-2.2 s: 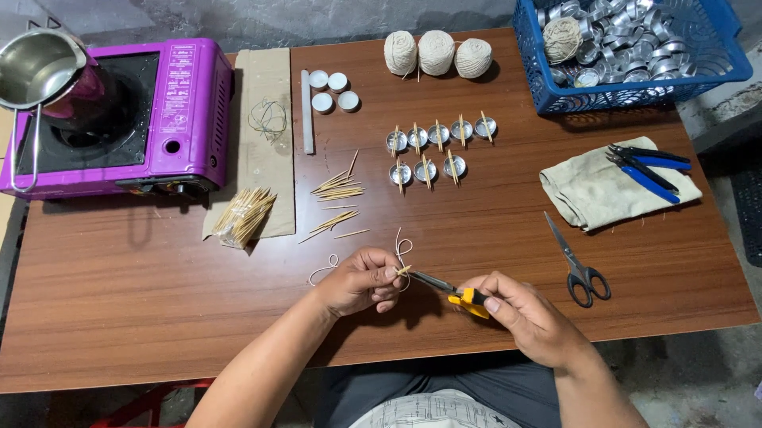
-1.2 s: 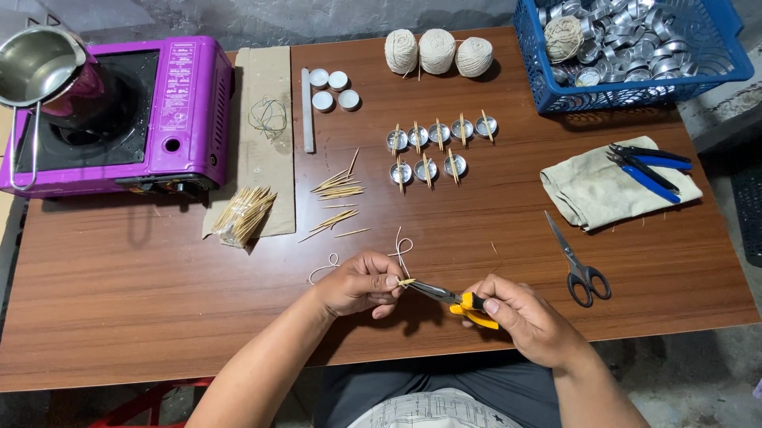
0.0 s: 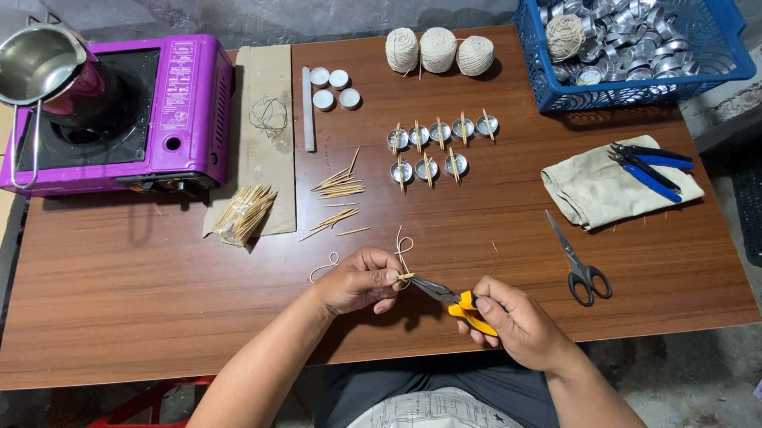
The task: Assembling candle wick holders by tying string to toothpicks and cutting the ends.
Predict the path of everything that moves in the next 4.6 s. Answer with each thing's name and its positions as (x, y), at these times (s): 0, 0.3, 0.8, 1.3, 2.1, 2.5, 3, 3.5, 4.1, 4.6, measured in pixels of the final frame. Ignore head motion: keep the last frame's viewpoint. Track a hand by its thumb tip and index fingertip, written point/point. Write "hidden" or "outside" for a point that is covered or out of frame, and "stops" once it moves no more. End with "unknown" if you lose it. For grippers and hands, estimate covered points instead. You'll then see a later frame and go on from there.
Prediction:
yellow-handled needle-nose pliers: (460, 304) (459, 307) (514, 235) (509, 234) (518, 232) stops
toothpick wick holder: (405, 277) (402, 278) (400, 274) (418, 261) (427, 276) (427, 275) (427, 275) (429, 276) (427, 270) (435, 267)
left hand: (397, 279)/(394, 290) (393, 280)/(393, 290) (393, 274)/(393, 287) (411, 266)/(414, 264) (414, 277)/(416, 278) (415, 276)/(414, 279) (415, 276)/(415, 279) (414, 278)/(415, 279) (416, 273)/(416, 275) (425, 273)/(427, 270)
right hand: (478, 299)/(477, 319) (480, 302)/(475, 320) (511, 253)/(526, 250) (505, 252)/(521, 238) (430, 277)/(431, 274) (431, 275)/(435, 273) (430, 276)/(431, 280) (433, 281)/(435, 290) (432, 271)/(431, 267) (440, 268)/(438, 268)

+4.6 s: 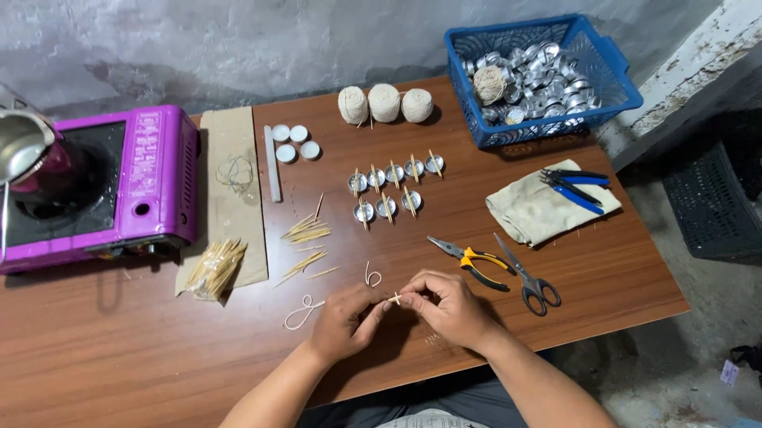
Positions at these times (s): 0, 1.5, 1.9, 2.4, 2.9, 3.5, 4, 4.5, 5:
toothpick wick holder: (396, 298) (378, 272) (377, 273) (369, 254) (395, 244) (435, 194) (431, 195) stops
aluminium tealight cup: hidden (522, 72) (438, 190) stops
length of white wick string: (319, 304) (319, 304) (319, 304) (319, 304) (319, 304) (319, 304) (319, 304) (319, 304) (362, 291)
left hand: (388, 305)/(390, 302) (367, 282)/(372, 283) (367, 282)/(371, 280) (365, 265)/(372, 269) (394, 262)/(397, 257) (375, 280)/(375, 276) (388, 289)/(387, 286) (361, 306)/(347, 281) (342, 302)/(347, 301)
right hand: (401, 298)/(400, 299) (521, 82)/(524, 78) (444, 205)/(439, 197) (411, 256)/(408, 246) (396, 269)/(390, 275) (438, 209)/(436, 220) (437, 208)/(440, 222) (434, 266)/(432, 269) (387, 278)/(356, 264)

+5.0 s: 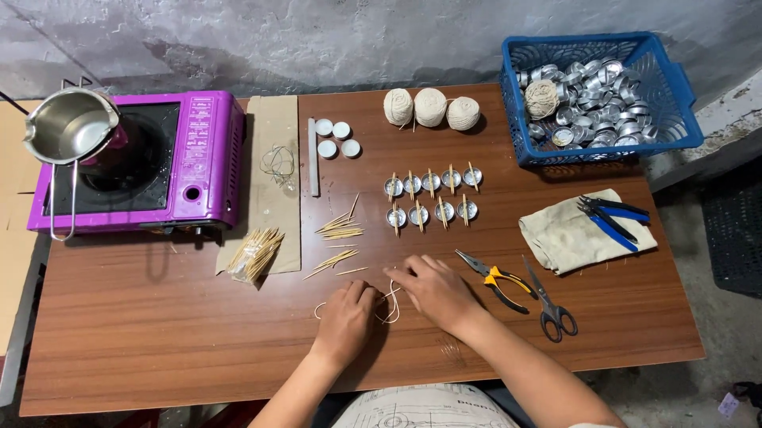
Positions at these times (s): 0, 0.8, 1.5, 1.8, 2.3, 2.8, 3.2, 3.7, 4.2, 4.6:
length of white wick string: (388, 297) (373, 275) (363, 292) (367, 292) (338, 295) (336, 296) (341, 295) (322, 293) (325, 292) (328, 288)
pair of toothpicks: hidden hidden hidden hidden hidden hidden (344, 248) (397, 281) (403, 279) (405, 290)
left hand: (367, 301)/(372, 301) (327, 284)/(331, 288) (278, 291)/(277, 290) (281, 293)/(280, 292) (333, 263)/(333, 257) (319, 263)/(327, 263) (339, 259)/(340, 258) (400, 288)/(400, 281) (397, 287)/(397, 280) (404, 295)/(406, 288)
right hand: (412, 285)/(385, 269) (428, 268)/(424, 270) (473, 258)/(469, 257) (483, 255)/(479, 245) (427, 302)/(417, 294) (423, 305)/(415, 299) (426, 306)/(418, 300) (423, 300)/(415, 292) (424, 292)/(415, 272) (411, 291)/(405, 286)

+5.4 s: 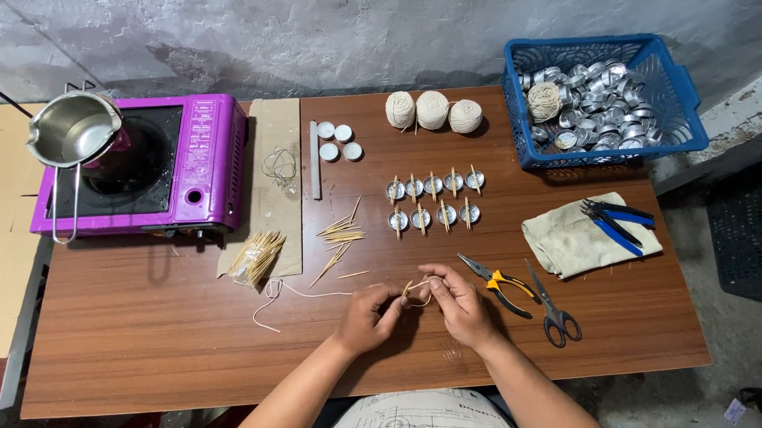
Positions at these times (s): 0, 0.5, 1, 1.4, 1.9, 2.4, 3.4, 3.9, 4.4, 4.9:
left hand: (406, 300)/(410, 298) (407, 298)/(410, 295) (406, 297)/(410, 292) (405, 298)/(410, 293) (407, 299)/(411, 293) (409, 306)/(411, 299) (399, 299)/(406, 285) (399, 299)/(404, 288) (403, 298)/(394, 282) (402, 298)/(399, 298)
right hand: (433, 282)/(417, 273) (429, 280)/(421, 272) (428, 283)/(420, 283) (426, 285)/(418, 286) (422, 293)/(417, 277) (415, 296)/(411, 294) (412, 297)/(405, 289) (409, 301)/(404, 300) (411, 299)/(409, 296) (419, 292)/(414, 286)

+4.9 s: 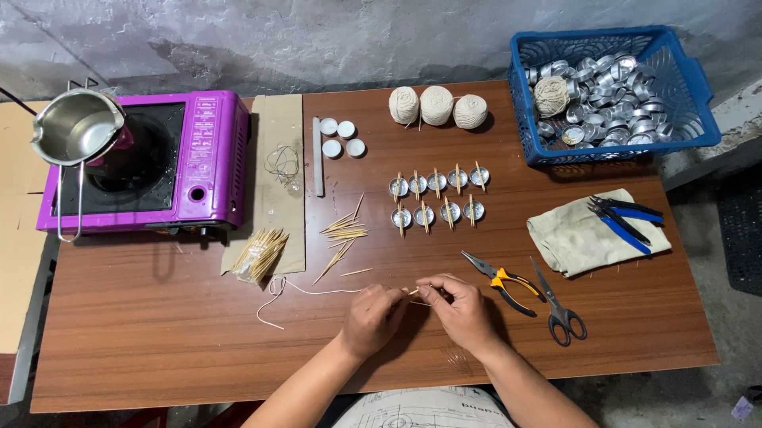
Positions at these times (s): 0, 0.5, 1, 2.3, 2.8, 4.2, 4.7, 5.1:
black scissors: (556, 308) (556, 308) (556, 308) (556, 308) (556, 308) (566, 306) (548, 319) (457, 328)
left hand: (405, 296)/(402, 296) (415, 303)/(414, 305) (415, 296)/(412, 297) (416, 297)/(419, 299) (417, 297)/(420, 302) (402, 295)/(403, 300) stops
right hand: (422, 290)/(417, 283) (423, 294)/(417, 287) (418, 292)/(412, 281) (422, 292)/(418, 290) (425, 291)/(418, 284) (572, 335)/(572, 306) (550, 354)/(548, 307) (473, 357)/(444, 340)

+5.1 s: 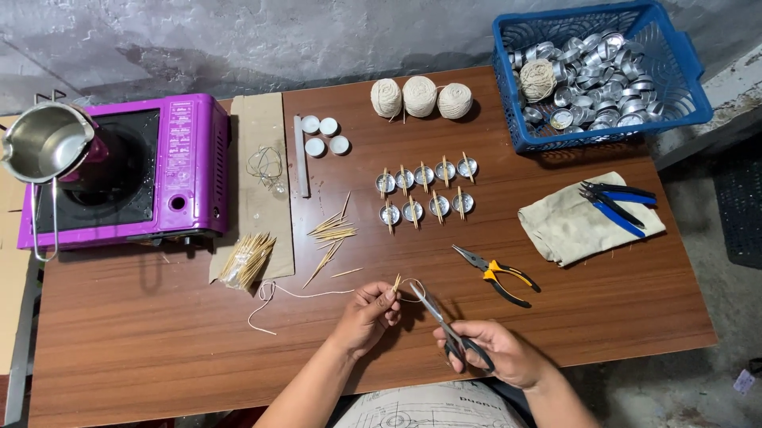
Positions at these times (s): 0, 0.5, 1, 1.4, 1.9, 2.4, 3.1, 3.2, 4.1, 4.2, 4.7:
black scissors: (445, 326) (433, 327) (498, 292) (576, 295) (567, 297) stops
pair of toothpicks: (396, 285) (397, 286) (390, 281) (395, 282) (398, 282) (412, 292) (412, 298) (412, 298) (414, 297) stops
left hand: (394, 294)/(396, 299) (394, 295)/(396, 299) (388, 290)/(390, 296) (392, 292)/(393, 297) (393, 292)/(394, 297) (408, 301)/(411, 305) (404, 306)/(403, 299) (406, 308)/(403, 300) (412, 306)/(407, 308) stops
right hand: (464, 354)/(435, 337) (443, 350)/(424, 331) (510, 314)/(505, 291) (582, 322)/(581, 307) (575, 323)/(569, 305) (437, 300)/(430, 281) (411, 304)/(420, 301) (413, 306)/(421, 295) (414, 305)/(406, 307) (415, 305)/(407, 306) (425, 300)/(412, 282)

